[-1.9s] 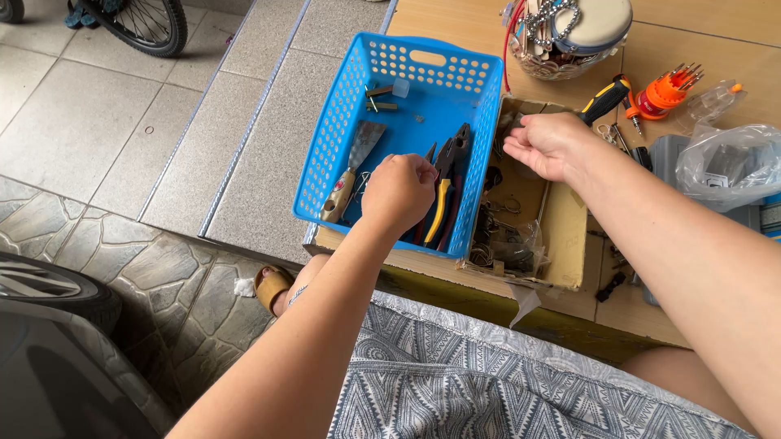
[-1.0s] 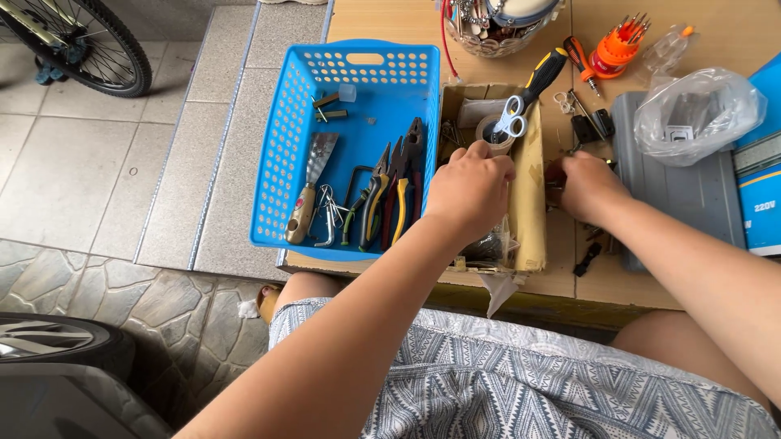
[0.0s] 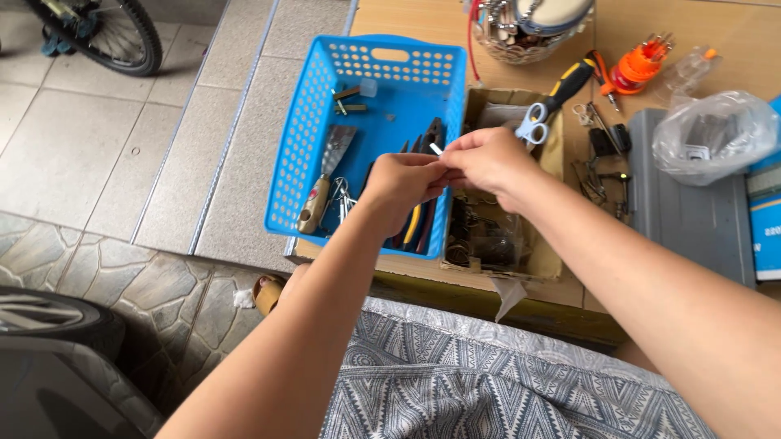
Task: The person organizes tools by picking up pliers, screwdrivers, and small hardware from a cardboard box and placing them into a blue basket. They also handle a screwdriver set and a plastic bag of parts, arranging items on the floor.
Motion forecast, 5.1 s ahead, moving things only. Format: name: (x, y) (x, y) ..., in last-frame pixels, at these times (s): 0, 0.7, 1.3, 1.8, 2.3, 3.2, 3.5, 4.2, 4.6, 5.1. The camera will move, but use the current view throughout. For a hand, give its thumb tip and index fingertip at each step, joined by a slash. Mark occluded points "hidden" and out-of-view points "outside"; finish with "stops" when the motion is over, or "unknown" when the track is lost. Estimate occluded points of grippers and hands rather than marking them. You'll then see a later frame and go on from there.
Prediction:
small clear packet of brass parts: (569, 188) (569, 188) (569, 188) hidden hidden hidden hidden hidden (565, 205) (560, 163)
left hand: (442, 161)/(447, 166) (302, 224)/(298, 212) (413, 154)/(426, 148) (507, 189)/(514, 182) (503, 187)/(512, 181) (503, 179)/(509, 180) (502, 178)/(508, 181) (496, 180)/(504, 182) (498, 176)/(506, 180) (559, 151)/(555, 166)
right hand: (444, 156)/(442, 159) (413, 192)/(407, 192) (592, 121)/(587, 116) (574, 191)/(574, 185) (568, 180)/(566, 176) (569, 194)/(562, 192) (573, 173)/(568, 177) (572, 212)/(563, 206) (568, 201)/(570, 206) (570, 150)/(559, 156)

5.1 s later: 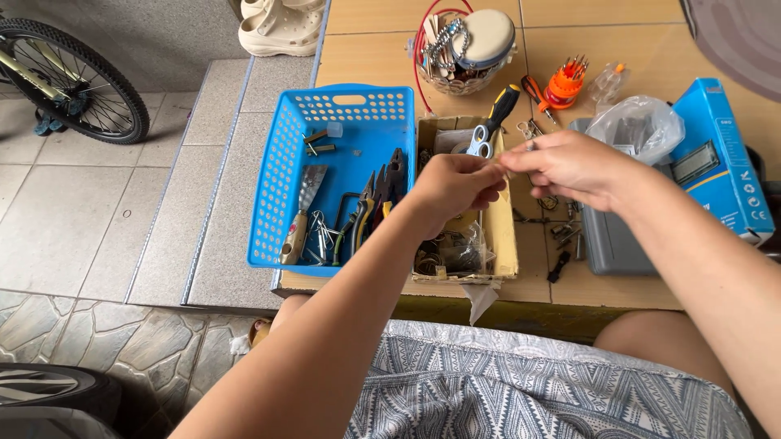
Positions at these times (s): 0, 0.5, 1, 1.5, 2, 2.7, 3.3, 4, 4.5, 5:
small clear packet of brass parts: (503, 173) (417, 171) (400, 191) (425, 204) (452, 223) (438, 167) hidden hidden hidden hidden
silver metal socket: (531, 148) (490, 187) hidden hidden hidden (507, 200) (511, 175) (515, 146) (463, 173) (459, 164)
left hand: (499, 163)/(501, 176) (402, 170)/(424, 171) (390, 187)/(405, 172) (427, 200)/(421, 191) (439, 210)/(436, 209) (429, 148)/(428, 146) (443, 134)/(439, 134) (461, 143)/(451, 140) (432, 154)/(447, 164) (405, 160)/(424, 184)
right hand: (511, 161)/(505, 168) (473, 159)/(468, 163) (410, 179)/(418, 179) (427, 185)/(436, 188) (455, 208)/(456, 210) (504, 183)/(495, 177) (485, 143)/(490, 144) (529, 103)/(498, 123) (489, 125)/(449, 154) (439, 197)/(429, 203)

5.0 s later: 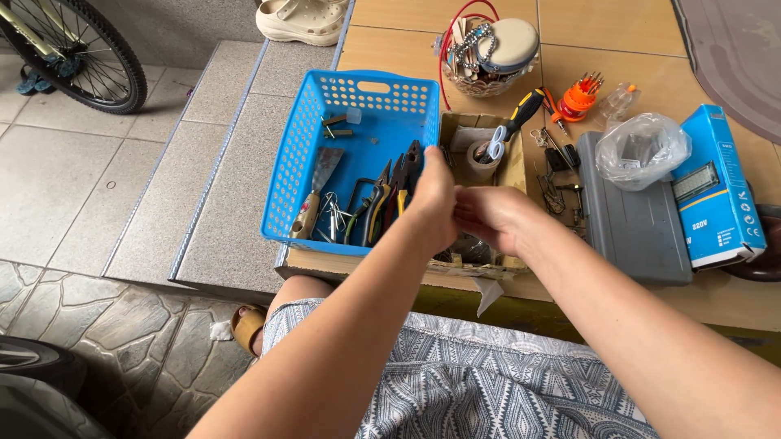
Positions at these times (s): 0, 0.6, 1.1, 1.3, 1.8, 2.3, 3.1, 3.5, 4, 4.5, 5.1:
left hand: (431, 150)/(441, 179) (422, 145)/(429, 171) (478, 170)/(470, 168) (473, 173)/(470, 155) (438, 188)/(437, 170) (457, 181)/(453, 181) (479, 206)/(481, 204) (491, 219)/(495, 206) (500, 198)/(509, 182) (495, 190)/(504, 178) (491, 189)/(501, 180)
right hand: (458, 190)/(448, 196) (471, 146)/(470, 147) (562, 140)/(558, 135) (608, 156)/(602, 150) (562, 164)/(559, 161) (549, 155)/(540, 156) (520, 175)/(520, 177) (562, 201)/(557, 197) (571, 208)/(567, 201) (555, 187)/(550, 179) (544, 194)/(546, 185)

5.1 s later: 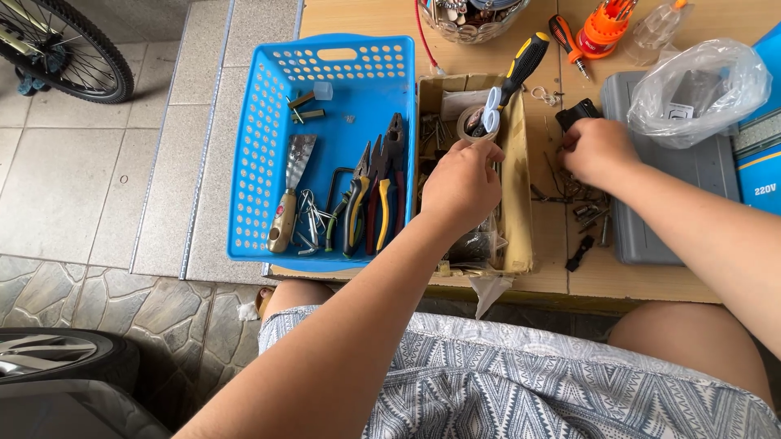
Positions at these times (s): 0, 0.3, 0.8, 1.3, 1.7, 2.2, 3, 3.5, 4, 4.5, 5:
black plastic bracket: (576, 115) (576, 115) (576, 115) (576, 115) (576, 115) (575, 115) (573, 128) (518, 210) (393, 260) (462, 242) (464, 197)
thin metal nails: hidden (561, 124) (483, 159) (470, 190) (471, 192) (473, 200) hidden hidden hidden hidden hidden
short metal sleeve: hidden hidden hidden hidden hidden hidden (598, 139) (601, 157) hidden hidden hidden
small metal bolt: hidden hidden hidden hidden hidden hidden (590, 131) (580, 148) hidden hidden hidden
left hand: (484, 173)/(498, 159) (492, 123)/(499, 133) (450, 109)/(498, 113) (485, 144)/(491, 151) (483, 149)/(490, 154) (482, 157)/(492, 161) (498, 146)/(504, 147) (525, 138)/(525, 135) (421, 160)/(430, 177) (436, 184)/(443, 188) (442, 185)/(442, 188)
right hand: (564, 156)/(568, 143) (564, 117)/(564, 121) (613, 126)/(608, 124) (583, 173)/(590, 161) (586, 144)/(591, 137) (561, 130)/(597, 127) (592, 132)/(598, 135) (589, 147)/(578, 152) (509, 149)/(512, 175) (507, 158)/(516, 180) (519, 149)/(517, 162)

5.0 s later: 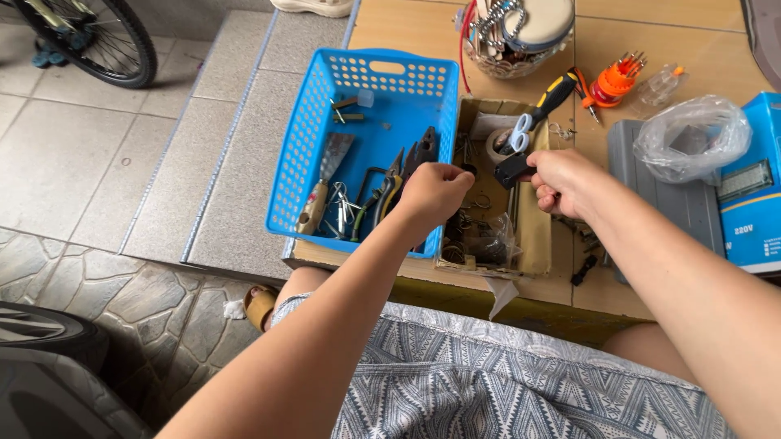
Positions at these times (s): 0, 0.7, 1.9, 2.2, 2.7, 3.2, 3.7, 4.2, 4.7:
black plastic bracket: (514, 168) (554, 133) (722, 109) (670, 115) (698, 98) (654, 128) (648, 122) (698, 117) hidden
left hand: (469, 178)/(465, 184) (538, 137)/(537, 148) (660, 115)/(639, 169) (637, 128)/(601, 166) (614, 100)/(677, 185) (619, 141)/(610, 162) (549, 135)/(576, 168) (537, 154)/(555, 183) (513, 145)/(534, 160)
right hand: (534, 160)/(531, 171) (575, 139)/(585, 151) outside/(655, 117) (720, 117)/(756, 158) (749, 108)/(720, 61) (709, 111)/(721, 157) (684, 124)/(669, 146) (702, 116)/(734, 122) (697, 109)/(650, 113)

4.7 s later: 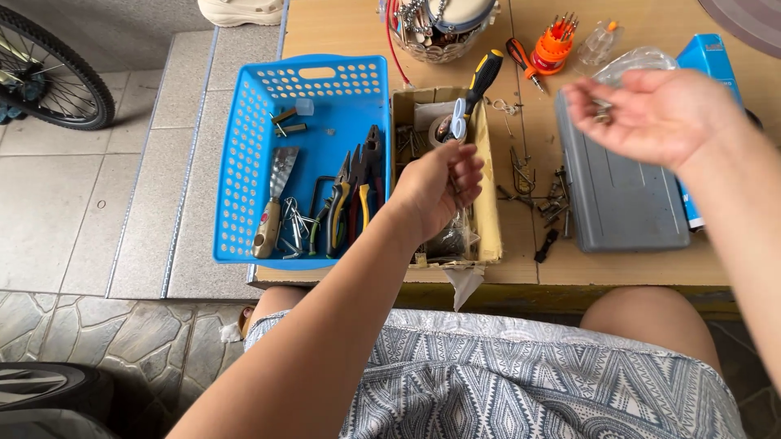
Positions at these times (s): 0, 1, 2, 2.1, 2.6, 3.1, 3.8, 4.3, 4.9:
thin metal nails: (455, 187) hidden (415, 197) (415, 198) hidden hidden hidden hidden hidden
short metal sleeve: (602, 112) (437, 150) (412, 185) (412, 183) hidden hidden hidden hidden hidden
small metal bolt: (599, 104) hidden (455, 144) hidden hidden hidden hidden hidden hidden
left hand: (450, 140)/(474, 151) (417, 133)/(446, 134) (407, 167)/(421, 152) (405, 161)/(421, 154) (395, 103)/(403, 102) (446, 142)/(452, 134) (445, 177)/(453, 171) (448, 175)/(458, 171) (452, 176)/(461, 172)
right hand: (624, 78)/(581, 88) (444, 158)/(435, 142) (457, 124)/(449, 130) (454, 109)/(445, 116) (525, 140)/(512, 138) (539, 128)/(536, 124) (535, 112)/(538, 111) (539, 105)/(542, 98) (519, 95)/(519, 96)

